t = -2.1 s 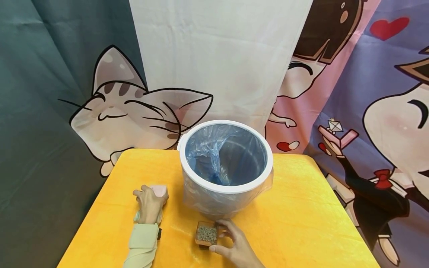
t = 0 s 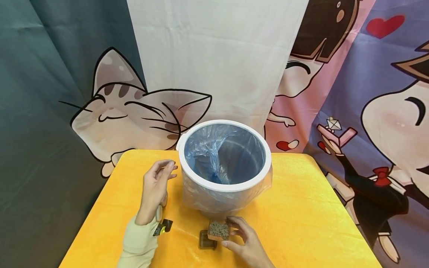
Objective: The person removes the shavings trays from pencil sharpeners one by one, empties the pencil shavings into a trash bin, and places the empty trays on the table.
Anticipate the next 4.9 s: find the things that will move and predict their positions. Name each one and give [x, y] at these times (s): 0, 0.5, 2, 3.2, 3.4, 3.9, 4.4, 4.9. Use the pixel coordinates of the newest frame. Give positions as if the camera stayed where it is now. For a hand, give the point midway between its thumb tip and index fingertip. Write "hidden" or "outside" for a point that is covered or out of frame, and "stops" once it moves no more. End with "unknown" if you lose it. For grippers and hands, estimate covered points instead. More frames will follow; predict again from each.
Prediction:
translucent pink shavings tray: [219, 230] [220, 231] [241, 223] [254, 216] [256, 215] [266, 210] [269, 209] [274, 206]
left hand: [171, 163] [180, 159] stops
right hand: [224, 231] [226, 232] [249, 226] [263, 216] [264, 215] [274, 211] [278, 209] [283, 207]

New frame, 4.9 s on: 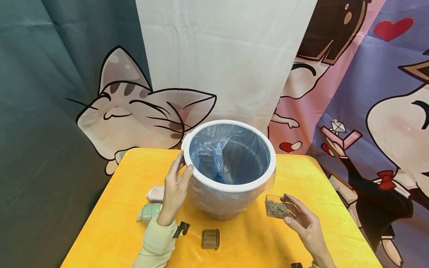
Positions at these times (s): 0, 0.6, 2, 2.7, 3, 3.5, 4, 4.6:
translucent pink shavings tray: [278, 207] [284, 202] [289, 188] [288, 184] [288, 178] [282, 168] [270, 161] [263, 158]
right hand: [287, 208] [294, 203] [301, 188] [300, 184] [300, 178] [293, 169] [280, 162] [273, 160]

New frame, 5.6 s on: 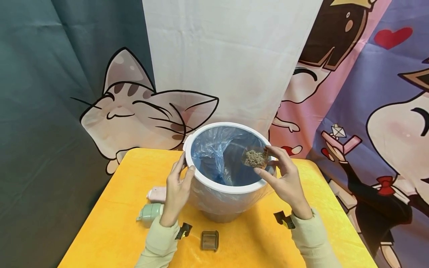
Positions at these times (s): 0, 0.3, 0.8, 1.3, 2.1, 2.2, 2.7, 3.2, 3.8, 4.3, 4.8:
translucent pink shavings tray: [255, 157] [252, 159] [251, 159] [251, 159] [247, 160] [247, 160] [247, 159] [243, 158] [246, 158] [248, 157] [250, 155]
right hand: [262, 160] [257, 162] [252, 163] [249, 163] [247, 164] [246, 164] [244, 163] [242, 163] [245, 162] [248, 161] [254, 158]

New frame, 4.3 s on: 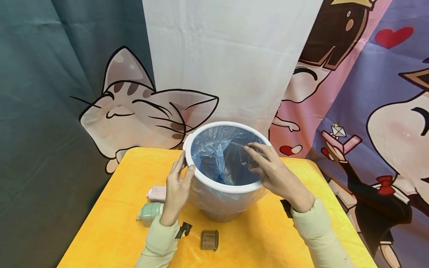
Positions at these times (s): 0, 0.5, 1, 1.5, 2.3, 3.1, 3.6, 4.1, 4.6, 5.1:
translucent pink shavings tray: [248, 156] [250, 155] [252, 154] [257, 154] [261, 156] [281, 159] [288, 161] [290, 166] [292, 170] [291, 175]
right hand: [248, 161] [254, 158] [259, 156] [265, 157] [269, 157] [291, 162] [298, 163] unknown

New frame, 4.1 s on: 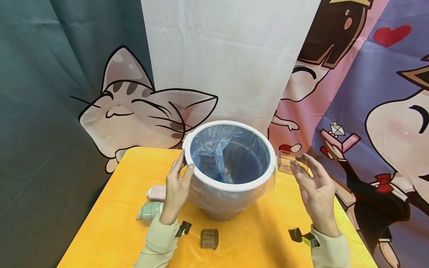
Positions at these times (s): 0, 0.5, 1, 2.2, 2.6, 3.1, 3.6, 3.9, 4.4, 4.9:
translucent pink shavings tray: [289, 164] [291, 169] [290, 174] [282, 191] [278, 196] [272, 204] [265, 212] [259, 215] [248, 222] [236, 232]

